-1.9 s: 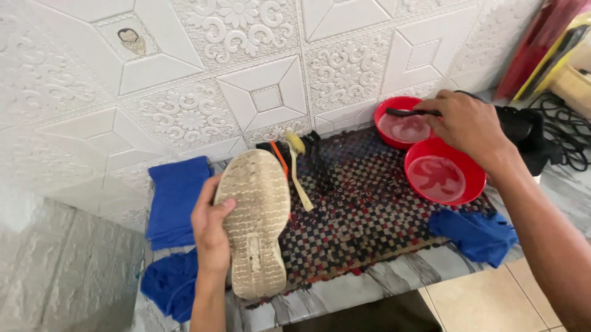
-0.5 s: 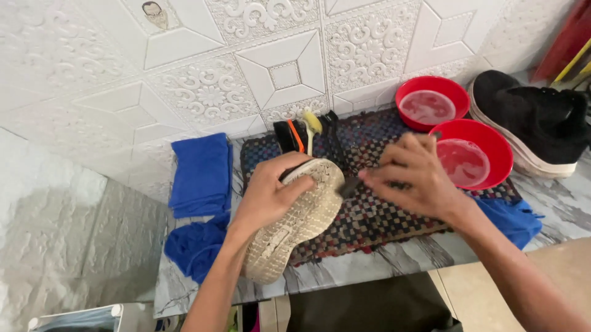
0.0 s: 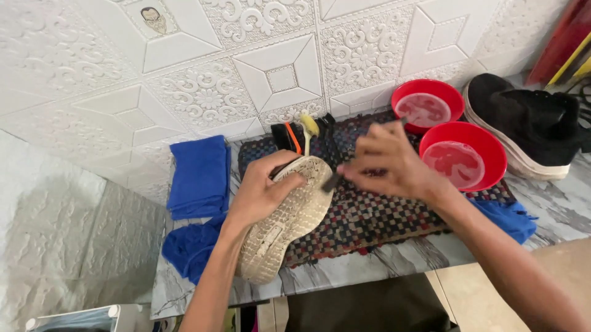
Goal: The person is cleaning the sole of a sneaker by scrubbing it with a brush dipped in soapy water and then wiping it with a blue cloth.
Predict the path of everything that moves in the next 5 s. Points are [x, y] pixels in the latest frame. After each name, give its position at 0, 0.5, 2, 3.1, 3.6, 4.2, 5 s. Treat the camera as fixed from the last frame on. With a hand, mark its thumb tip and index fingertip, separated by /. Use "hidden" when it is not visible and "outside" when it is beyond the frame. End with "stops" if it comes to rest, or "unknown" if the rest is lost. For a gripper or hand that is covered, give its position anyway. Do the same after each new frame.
sneaker with beige treaded sole: [284, 219] [284, 218] [275, 210] [275, 209] [276, 205] [282, 196] [274, 196]
slim black scrubbing brush: [365, 155] [370, 158] [328, 179] [370, 117] [365, 142] [342, 138] [342, 138]
crumpled blue cloth: [505, 219] [505, 219] [505, 219] [505, 219] [505, 219] [482, 224] [303, 225]
left hand: [303, 173]/[312, 163] [305, 178]/[313, 168] [285, 159]/[293, 150] [276, 158]/[283, 153] [273, 150]/[273, 147] [276, 155]/[278, 146] [268, 148]/[267, 140]
right hand: [345, 175]/[350, 177] [348, 178]/[353, 180] [317, 192]/[330, 196] [376, 124]/[376, 118] [354, 143]/[364, 143] [492, 247]/[499, 220] [304, 239]/[299, 220]

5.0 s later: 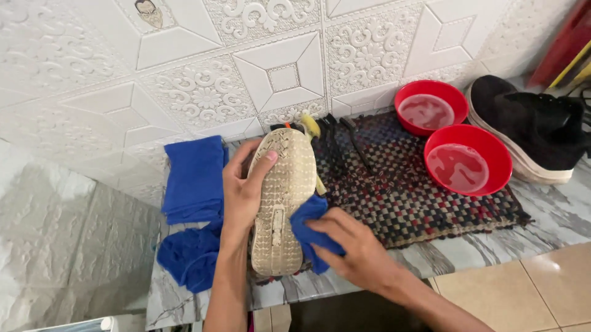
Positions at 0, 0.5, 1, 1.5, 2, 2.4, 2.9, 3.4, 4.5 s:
crumpled blue cloth: [315, 231] [316, 173] [313, 184] [332, 161] [340, 167] [337, 157] [313, 184] [302, 148] [331, 151]
right hand: [312, 243]/[307, 224] [319, 201]/[305, 176] [300, 207]/[302, 178] [321, 179]/[328, 148] [332, 189]/[331, 165] [332, 174]/[330, 154] [307, 208]/[299, 192] [294, 147]/[286, 128] [329, 156]/[326, 147]

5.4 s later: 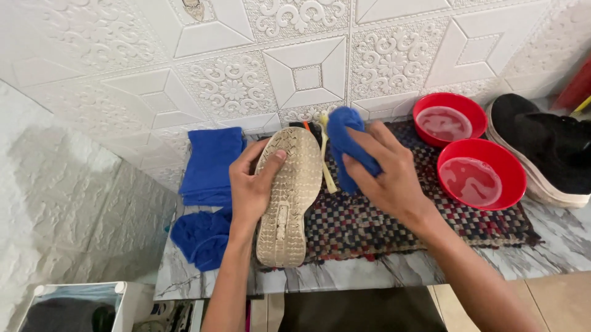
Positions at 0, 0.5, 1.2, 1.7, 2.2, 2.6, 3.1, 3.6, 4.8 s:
sneaker with beige treaded sole: [287, 196] [282, 194] [277, 196] [278, 199] [275, 201] [276, 199] [276, 200] [279, 201] [273, 199]
crumpled blue cloth: [350, 146] [316, 230] [352, 138] [315, 215] [309, 164] [351, 194] [308, 194] [303, 154] [339, 156]
left hand: [287, 150]/[285, 141] [277, 146]/[276, 137] [267, 155]/[266, 146] [273, 154]/[274, 142] [269, 158]/[266, 148] [267, 158]/[265, 147] [268, 158]/[262, 145] [268, 159]/[266, 150] [263, 152]/[262, 145]
right hand: [347, 155]/[340, 135] [319, 228]/[303, 221] [347, 151]/[346, 125] [314, 240]/[303, 220] [309, 191]/[294, 169] [355, 202]/[338, 185] [299, 220]/[294, 192] [302, 176]/[287, 154] [322, 173]/[326, 158]

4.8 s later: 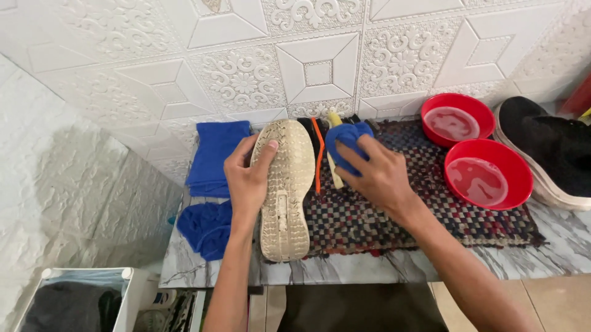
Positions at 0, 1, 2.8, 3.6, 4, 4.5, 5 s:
slim black scrubbing brush: [378, 144] [378, 144] [378, 144] [378, 144] [383, 140] [487, 115] [525, 154]
crumpled blue cloth: [348, 148] [388, 214] [519, 212] [439, 231] stops
left hand: [275, 141]/[274, 134] [270, 141]/[273, 142] [271, 165]/[279, 133] [267, 172]/[268, 136] [274, 172]/[270, 133] [270, 173]/[270, 140] [268, 177]/[260, 139]
right hand: [331, 165]/[336, 150] [404, 206]/[390, 192] [528, 213]/[537, 200] [462, 232]/[467, 209] [377, 159]/[390, 152] [500, 115]/[499, 116] [540, 157]/[545, 152]

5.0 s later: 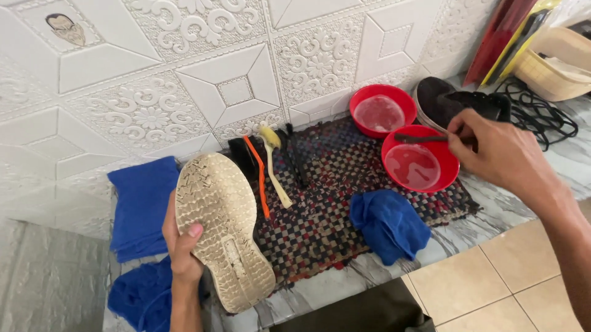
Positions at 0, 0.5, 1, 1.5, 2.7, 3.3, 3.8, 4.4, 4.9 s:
sneaker with beige treaded sole: [224, 231] [224, 230] [238, 228] [231, 240] [290, 255] [290, 257] [283, 253] [270, 254] [270, 258]
slim black scrubbing brush: [441, 139] [446, 164] [456, 139] [445, 159] [361, 184] [355, 205] [351, 194] [333, 199] [344, 176]
left hand: [198, 227]/[180, 183] [202, 224]/[197, 184] [214, 207]/[218, 169] [203, 211]/[227, 177] [307, 228]/[305, 200] [306, 219]/[315, 202] [299, 213]/[306, 197] [288, 205]/[297, 192] [288, 211]/[295, 193]
right hand: [454, 139]/[456, 132] [458, 167]/[454, 160] [475, 145]/[470, 131] [463, 150]/[454, 147] [348, 192]/[368, 176] [334, 216]/[354, 199] [331, 205]/[353, 189] [309, 207]/[335, 193] [329, 180]/[351, 166]

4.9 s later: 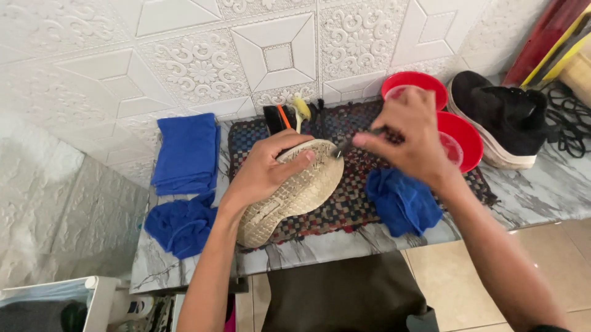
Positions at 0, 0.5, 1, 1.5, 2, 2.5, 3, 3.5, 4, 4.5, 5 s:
sneaker with beige treaded sole: [292, 193] [295, 193] [295, 190] [295, 190] [293, 186] [293, 181] [290, 177] [290, 180] stops
slim black scrubbing brush: [369, 136] [448, 90] [462, 92] [483, 143] [403, 152] [367, 115] [356, 112] [357, 113] [355, 127] [353, 124] [348, 128]
left hand: [314, 153]/[322, 141] [313, 153]/[319, 139] [310, 154]/[315, 141] [310, 155]/[315, 140] [310, 150]/[316, 139] [307, 143]/[317, 134] [306, 139]/[316, 131] [308, 142]/[318, 134] stops
right hand: [354, 139]/[377, 131] [457, 91]/[451, 87] [466, 94]/[465, 88] [488, 151]/[483, 135] [398, 159]/[398, 152] [351, 127]/[363, 120] [340, 125]/[353, 117] [343, 123]/[355, 116] [340, 136]/[353, 129] [338, 134]/[352, 126] [332, 140]/[346, 131]

